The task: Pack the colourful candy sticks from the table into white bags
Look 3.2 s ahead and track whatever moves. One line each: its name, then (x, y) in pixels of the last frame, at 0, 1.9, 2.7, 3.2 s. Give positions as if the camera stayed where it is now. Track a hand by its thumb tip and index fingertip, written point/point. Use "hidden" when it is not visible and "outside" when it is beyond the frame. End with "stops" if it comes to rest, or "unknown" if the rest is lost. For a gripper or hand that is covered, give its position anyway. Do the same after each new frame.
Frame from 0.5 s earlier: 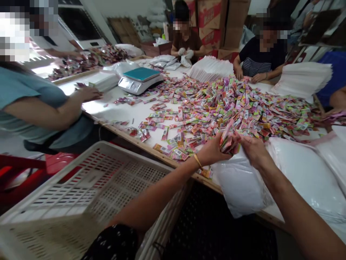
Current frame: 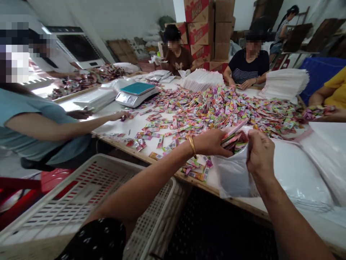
white mailer bag: (237, 168) (216, 173) (216, 174) (235, 191)
left hand: (233, 155)/(232, 148) (219, 174)/(224, 176) (222, 218)/(219, 219) unknown
right hand: (251, 132)/(249, 140) (218, 199)/(223, 204) (217, 211)/(213, 212) (268, 225)/(262, 215)

